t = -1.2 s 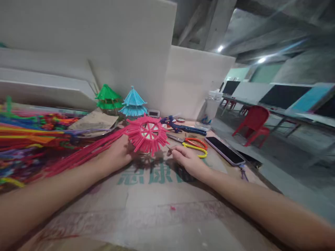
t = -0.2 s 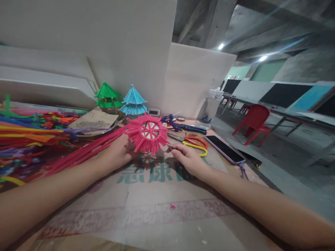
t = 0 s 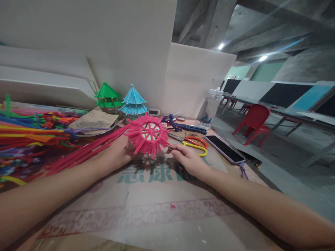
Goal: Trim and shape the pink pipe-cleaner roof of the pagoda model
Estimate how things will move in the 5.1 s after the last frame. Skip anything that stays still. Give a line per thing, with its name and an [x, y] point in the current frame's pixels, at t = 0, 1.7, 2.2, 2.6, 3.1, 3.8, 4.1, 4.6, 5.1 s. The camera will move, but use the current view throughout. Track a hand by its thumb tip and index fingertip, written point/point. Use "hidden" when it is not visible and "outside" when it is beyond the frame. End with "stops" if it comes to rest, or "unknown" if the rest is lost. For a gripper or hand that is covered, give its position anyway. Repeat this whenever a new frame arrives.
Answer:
left hand: [144, 149]/[142, 152] [144, 150]/[145, 150] [143, 151]/[147, 147] [143, 150]/[146, 146] [144, 150]/[147, 147] [145, 150]/[151, 144] [145, 149]/[151, 143] [145, 150]/[148, 147] [144, 150]/[150, 147]

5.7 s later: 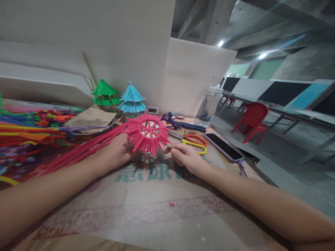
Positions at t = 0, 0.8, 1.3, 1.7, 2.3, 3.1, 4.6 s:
left hand: [143, 148]/[146, 146] [144, 148]/[148, 145] [144, 148]/[148, 146] [143, 148]/[148, 144] [143, 149]/[146, 145] [144, 149]/[150, 144] [145, 148]/[152, 140]

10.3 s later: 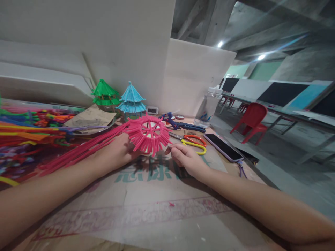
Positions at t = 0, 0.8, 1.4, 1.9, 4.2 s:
small dark thread snips: [170, 147] [171, 147] [170, 148] [179, 148] [170, 146]

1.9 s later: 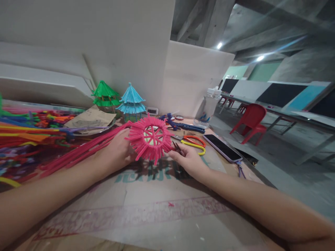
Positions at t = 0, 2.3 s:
small dark thread snips: [178, 149] [170, 147]

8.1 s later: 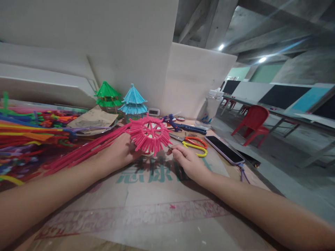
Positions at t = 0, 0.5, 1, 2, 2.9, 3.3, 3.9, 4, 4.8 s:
left hand: [147, 149]/[154, 143] [147, 150]/[152, 144] [146, 149]/[150, 141] [143, 148]/[143, 142] [144, 149]/[145, 143] unknown
right hand: [170, 149]/[168, 156] [170, 149]/[168, 156] [169, 152]/[166, 153] [170, 149]/[165, 150] [169, 154]/[164, 152] [170, 152]/[166, 152] [171, 151]/[167, 150] [171, 151]/[167, 152] [171, 150]/[167, 153]

